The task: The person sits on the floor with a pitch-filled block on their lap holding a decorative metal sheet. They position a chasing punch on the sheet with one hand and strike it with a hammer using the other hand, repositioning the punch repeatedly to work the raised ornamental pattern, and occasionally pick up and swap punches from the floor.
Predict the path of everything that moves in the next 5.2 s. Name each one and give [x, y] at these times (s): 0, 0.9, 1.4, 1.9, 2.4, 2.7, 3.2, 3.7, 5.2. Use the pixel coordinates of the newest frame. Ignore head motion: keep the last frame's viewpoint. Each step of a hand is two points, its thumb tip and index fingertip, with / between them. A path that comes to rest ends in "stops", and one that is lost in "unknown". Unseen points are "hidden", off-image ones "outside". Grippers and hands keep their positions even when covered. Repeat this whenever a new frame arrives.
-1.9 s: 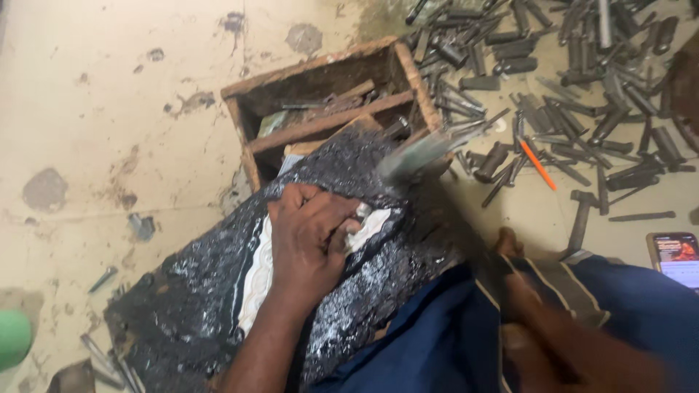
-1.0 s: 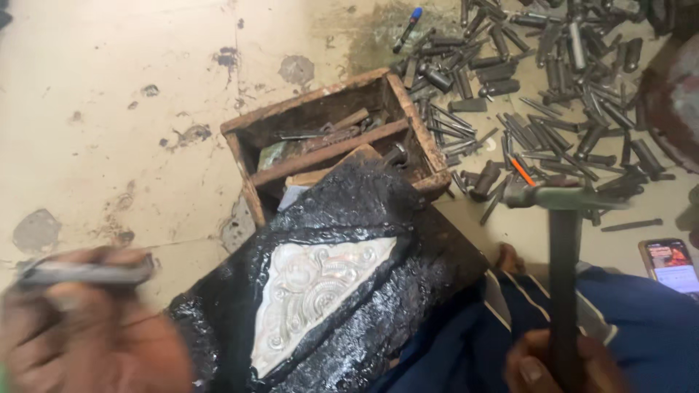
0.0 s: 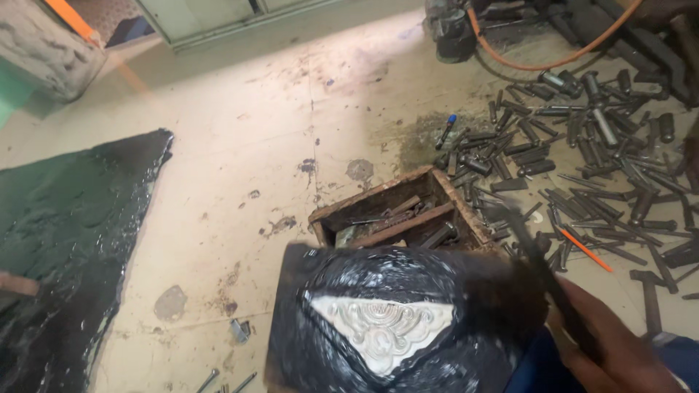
hammer with dark handle: [543, 273] [418, 196] [497, 309] [464, 294] [412, 258] [410, 300] [399, 252] [432, 313] [442, 296]
black pitch block with embossed silver sheet: [388, 322] [372, 324] [378, 326] stops
short thick steel punch: outside outside [317, 365] [350, 340] [356, 340] [354, 339] [348, 345] [358, 341] [365, 345]
left hand: [307, 333]/[316, 329] outside/[279, 373] [331, 375]/[328, 357] [357, 350]/[352, 339] [358, 350]/[352, 336] [357, 351]/[351, 341] [353, 354]/[346, 341] [361, 354]/[357, 340] [368, 359]/[363, 342]
right hand: [538, 319]/[543, 270] [439, 234]/[434, 213] [554, 361]/[544, 335] [541, 359]/[516, 309] [490, 339]/[466, 295] [481, 337]/[460, 300] [476, 322]/[453, 280] [512, 370]/[488, 324] [542, 375]/[519, 329]

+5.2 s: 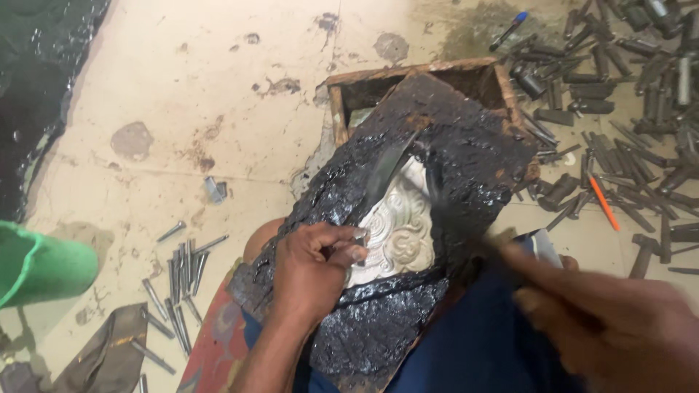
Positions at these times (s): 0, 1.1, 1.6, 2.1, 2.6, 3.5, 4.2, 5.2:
hammer with dark handle: [453, 213] [442, 232] [428, 255] [454, 210] [461, 212] [471, 197] [454, 244] [433, 248]
left hand: [359, 254]/[357, 236] [360, 258]/[353, 239] [359, 259]/[352, 239] [364, 259]/[352, 244] [368, 256]/[354, 244] [374, 255]/[358, 240] [378, 251]/[360, 238] [369, 253]/[363, 240]
right hand: [531, 310]/[526, 265] [531, 323]/[520, 271] [537, 318]/[519, 277] [538, 327]/[520, 265] [558, 311]/[548, 258] [557, 316]/[549, 262] [559, 326]/[549, 280] [533, 330]/[514, 284]

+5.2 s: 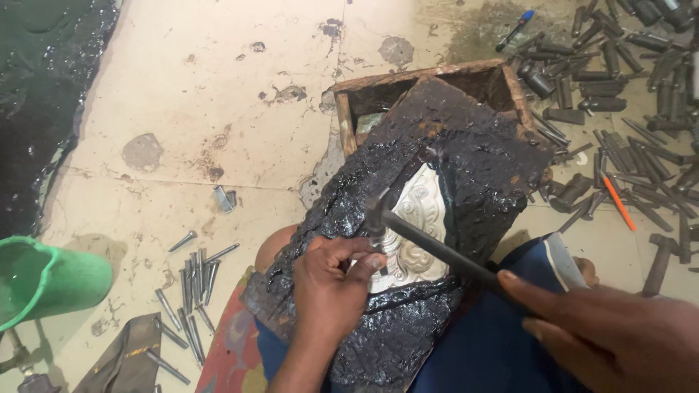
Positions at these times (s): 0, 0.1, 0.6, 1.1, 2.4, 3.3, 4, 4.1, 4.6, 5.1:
hammer with dark handle: [442, 252] [468, 196] [447, 254] [464, 244] [467, 206] [432, 206] [365, 229] [347, 247] [314, 216] [311, 200]
short thick steel punch: [376, 247] [376, 246] [374, 247] [371, 247] [358, 245] [352, 247] [349, 271] [349, 272] [339, 271] [339, 268]
left hand: [378, 259]/[371, 246] [379, 258]/[372, 245] [375, 261]/[370, 248] [370, 260]/[367, 243] [358, 256]/[357, 243] [356, 256]/[345, 245] [343, 266]/[347, 280] [344, 268]/[349, 282] [340, 271]/[348, 280] [343, 260]/[347, 270]
right hand: [548, 336]/[527, 288] [565, 310]/[555, 258] [543, 336]/[526, 290] [541, 309]/[535, 269] [540, 303]/[530, 255] [518, 273]/[507, 224] [508, 284]/[451, 246] [493, 289]/[430, 255] [456, 262]/[387, 227] [438, 272]/[394, 229]

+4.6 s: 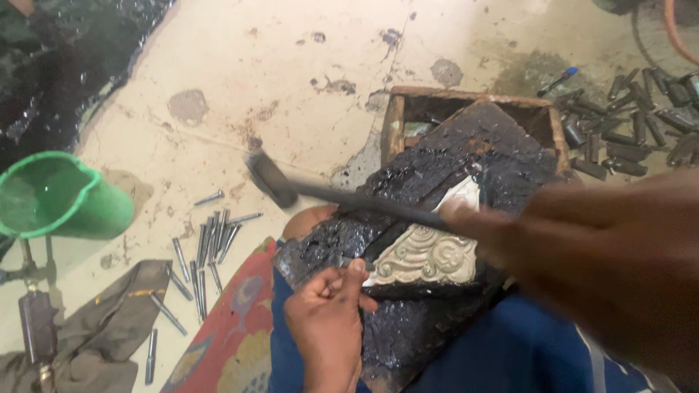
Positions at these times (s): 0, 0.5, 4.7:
hammer with dark handle: [366, 203] [368, 187] [536, 272]
left hand: [360, 264]/[364, 275] [366, 254]/[367, 265] [231, 234]/[229, 230]
right hand: [493, 273]/[432, 228] [476, 278]/[439, 231] [529, 311]/[536, 289]

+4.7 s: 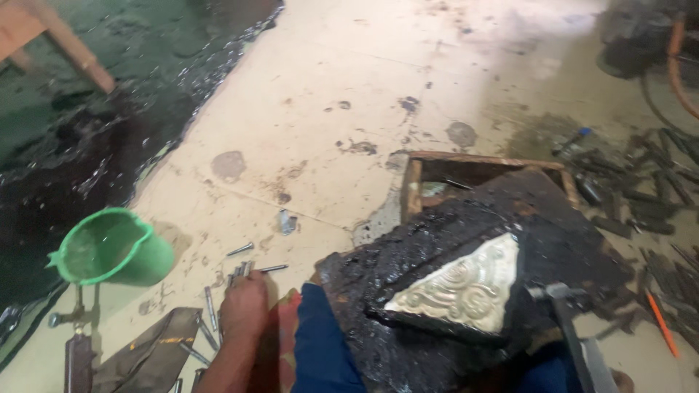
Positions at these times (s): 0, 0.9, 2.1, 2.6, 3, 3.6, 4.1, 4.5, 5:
hammer with dark handle: [568, 333] [558, 341] [527, 333] [523, 336] [511, 339] [541, 350] [541, 348] [542, 348] [529, 339]
left hand: [258, 283]/[256, 279] [449, 298]/[454, 289] [441, 306]/[454, 289] [437, 306]/[455, 293] [432, 307]/[450, 290] [432, 308]/[450, 291] [431, 306]/[445, 288] [431, 306]/[443, 293] [426, 308]/[440, 289]
right hand: [564, 377]/[569, 352] outside/[590, 372] outside outside outside outside outside/[587, 389] outside outside

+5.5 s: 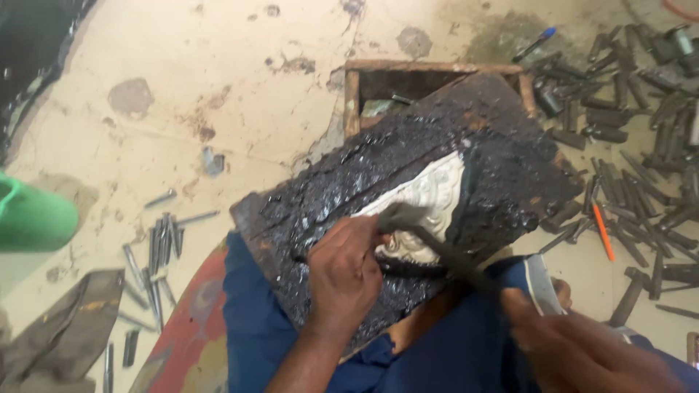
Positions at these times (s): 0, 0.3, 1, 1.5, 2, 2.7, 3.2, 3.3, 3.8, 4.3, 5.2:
hammer with dark handle: [459, 260] [451, 260] [547, 249] [496, 266] [482, 267] [485, 275] [468, 276] [445, 262] [444, 266] [442, 270] [418, 262]
slim round-headed steel punch: [382, 228] [380, 228] [372, 224] [391, 229] [383, 231] [380, 229] [374, 234] [375, 230] [371, 229] [366, 230] [359, 229]
left hand: [363, 238]/[379, 218] [359, 241]/[377, 219] [358, 230]/[371, 216] [371, 243]/[383, 221] [368, 245]/[382, 219] [363, 248]/[376, 221] [357, 247]/[373, 219] [354, 245]/[371, 220] [350, 240]/[366, 219] [353, 238]/[366, 223] [346, 240]/[359, 221]
right hand: [557, 338]/[536, 304] [548, 340]/[530, 307] [551, 313]/[569, 263] [553, 325]/[533, 285] [545, 331]/[517, 293] [536, 337]/[517, 300] [533, 338]/[513, 298] [533, 337]/[503, 297] [519, 328]/[496, 301] [510, 335]/[491, 303] [501, 333]/[465, 293]

